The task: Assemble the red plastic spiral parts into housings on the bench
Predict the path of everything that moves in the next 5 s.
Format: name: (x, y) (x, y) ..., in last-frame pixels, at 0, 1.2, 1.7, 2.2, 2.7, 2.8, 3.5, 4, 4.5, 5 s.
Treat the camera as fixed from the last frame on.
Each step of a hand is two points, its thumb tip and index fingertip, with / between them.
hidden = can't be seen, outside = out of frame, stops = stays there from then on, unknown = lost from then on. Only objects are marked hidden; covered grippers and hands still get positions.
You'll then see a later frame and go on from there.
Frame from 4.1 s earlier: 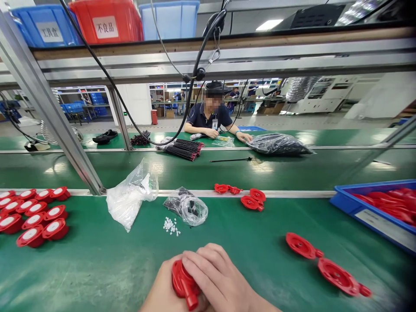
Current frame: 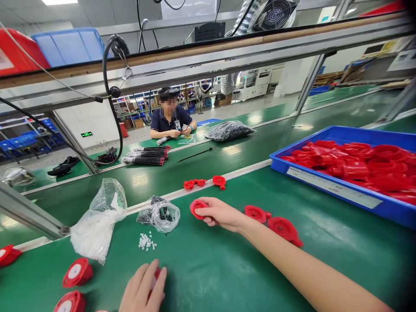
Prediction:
red spiral cover with spout: (199, 208) (174, 251) (162, 287) (161, 287) (165, 280) (163, 283) (166, 293) (167, 291) (168, 303) outside
red housing with white disc: (155, 276) (166, 291) (161, 291) (159, 293) (162, 298) (161, 297) (158, 299) (159, 299) (162, 310) outside
left hand: (157, 288)/(167, 268) (185, 300)/(170, 283) (177, 301)/(166, 289) outside/(179, 291) outside/(185, 295) outside/(184, 295) outside outside/(179, 295) outside/(177, 308) outside/(165, 307)
right hand: (195, 212)/(196, 211) (177, 269)/(169, 240) outside/(155, 274) (171, 305)/(155, 271) (175, 301)/(158, 266) (176, 307)/(156, 270) outside/(155, 278) outside/(154, 278) outside/(163, 298) (181, 303)/(172, 291)

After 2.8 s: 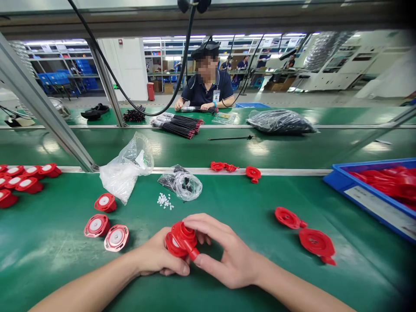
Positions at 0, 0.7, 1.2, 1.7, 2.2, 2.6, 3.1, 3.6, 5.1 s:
red spiral cover with spout: (185, 237) (181, 244) (181, 243) (181, 251) (170, 267) (175, 267) (211, 271) (211, 271) (216, 244)
red housing with white disc: (174, 244) (173, 246) (174, 246) (176, 255) (172, 282) (179, 282) (203, 256) (203, 256) hidden
red spiral cover with spout: (253, 173) (253, 173) (253, 173) (253, 173) (253, 173) (254, 170) (245, 191) (239, 190) (194, 231)
red housing with white disc: (116, 238) (116, 238) (116, 238) (116, 238) (116, 238) (116, 238) (116, 238) (143, 236) (173, 234)
left hand: (190, 277)/(197, 252) (189, 278)/(183, 266) (195, 267)/(193, 250) (192, 266)/(189, 258) (180, 257)/(187, 256) (181, 253)/(191, 256) (174, 243)/(198, 237) (143, 239)/(155, 227) (191, 256)/(186, 237)
right hand: (196, 260)/(184, 226) (186, 288)/(178, 231) (180, 262)/(176, 230) (187, 283)/(183, 248) (198, 257)/(192, 246) (240, 176)/(250, 165) (236, 195)/(242, 182) (234, 199)/(232, 188) (202, 251)/(192, 219)

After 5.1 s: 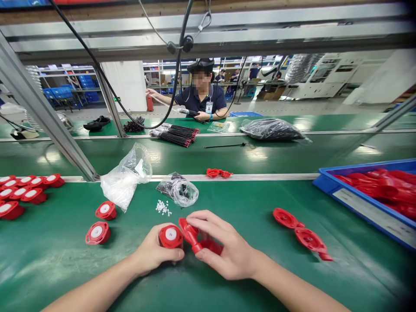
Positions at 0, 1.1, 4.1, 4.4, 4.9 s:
red spiral cover with spout: (189, 233) (174, 250) hidden hidden hidden
red housing with white disc: (170, 237) (166, 250) hidden hidden hidden
red spiral cover with spout: (285, 218) (285, 218) (241, 182) (230, 182) (213, 186)
red housing with white disc: (98, 233) (98, 233) (131, 250) (168, 241) (174, 238)
left hand: (188, 259)/(183, 242) (188, 268)/(182, 259) (123, 265)/(145, 233) (164, 259)/(173, 230) (182, 253)/(180, 227)
right hand: (198, 252)/(187, 222) (186, 259)/(173, 236) (228, 184)/(228, 179) (232, 187)/(224, 177) (220, 197)/(211, 179)

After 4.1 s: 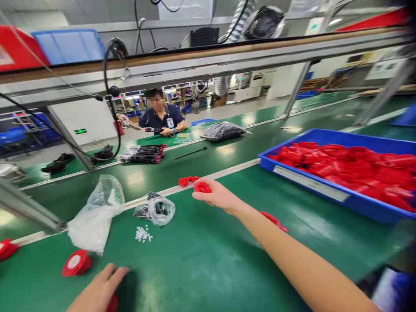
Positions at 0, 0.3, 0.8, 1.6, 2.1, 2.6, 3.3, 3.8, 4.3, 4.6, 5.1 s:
red spiral cover with spout: (202, 187) (190, 191) (175, 200) (148, 268) (150, 276) (144, 276) (152, 265) (277, 148) hidden hidden hidden
red housing with white disc: (112, 302) (144, 273) (146, 267) (126, 275) (124, 277) (108, 276) (132, 266) (279, 139) hidden hidden hidden
red housing with white disc: (77, 263) (77, 263) (77, 263) (77, 263) (77, 263) (77, 263) (77, 263) (77, 263) (77, 263) (77, 263) (122, 265)
red spiral cover with spout: (184, 181) (184, 181) (184, 181) (184, 181) (184, 181) (184, 181) (184, 181) (184, 181) (184, 181) (184, 186) (194, 204)
red spiral cover with spout: (194, 179) (194, 179) (194, 179) (194, 179) (194, 179) (194, 179) (194, 179) (194, 179) (194, 179) (198, 184) (205, 192)
left hand: outside/(128, 273) (150, 296)/(154, 257) (165, 281)/(160, 252) (169, 287)/(170, 270) (163, 294)/(163, 279) (166, 283)/(166, 268) (165, 276)/(158, 256) unknown
right hand: (191, 193)/(193, 187) (194, 194)/(187, 187) (184, 207)/(176, 193) (166, 289)/(148, 255) (163, 300)/(147, 264) outside/(142, 260) (159, 285)/(152, 253) (281, 137)/(269, 142) (193, 178)/(195, 168) (183, 190)/(183, 188) (191, 219)/(184, 199)

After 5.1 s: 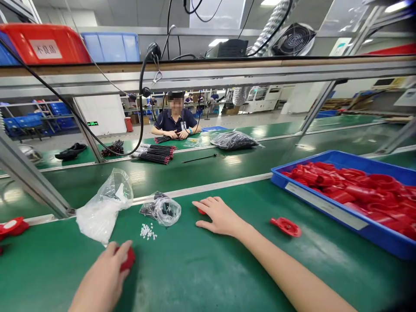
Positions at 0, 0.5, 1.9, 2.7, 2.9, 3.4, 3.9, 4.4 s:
red housing with white disc: (127, 258) (160, 273) (159, 271) (155, 274) (158, 275) (155, 275) (154, 277) (155, 286)
red spiral cover with spout: (202, 210) (206, 227) (174, 231) (171, 248) (172, 244) (163, 274) (163, 275) (166, 286)
red spiral cover with spout: (214, 200) (223, 211) (220, 213) stops
left hand: (118, 267)/(128, 246) (173, 298)/(171, 263) (179, 280)/(166, 273) (178, 283)/(166, 272) (178, 282)/(166, 273) (167, 283)/(163, 276) (177, 282)/(168, 272) (187, 302)/(178, 293)
right hand: (198, 225)/(192, 204) (200, 242)/(202, 226) (185, 232)/(173, 222) (183, 250)/(167, 237) (180, 248)/(168, 233) (173, 295)/(162, 260) (169, 307)/(159, 261) (172, 285)/(157, 264)

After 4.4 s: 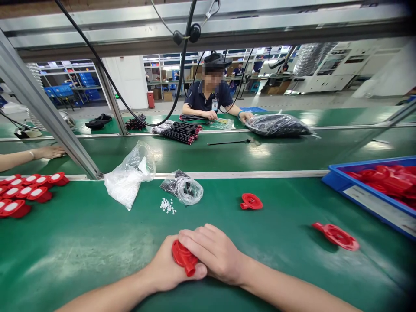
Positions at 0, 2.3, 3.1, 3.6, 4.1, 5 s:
red housing with white disc: (177, 255) hidden hidden hidden (202, 254) (202, 254)
red spiral cover with spout: (185, 255) hidden hidden (207, 249) stops
red spiral cover with spout: (252, 202) hidden hidden (226, 191) (207, 196) (203, 215)
red housing with white disc: hidden (108, 220) (144, 227) (170, 233) (175, 227) (173, 224)
left hand: (206, 275)/(197, 264) (113, 234)/(108, 210) unknown

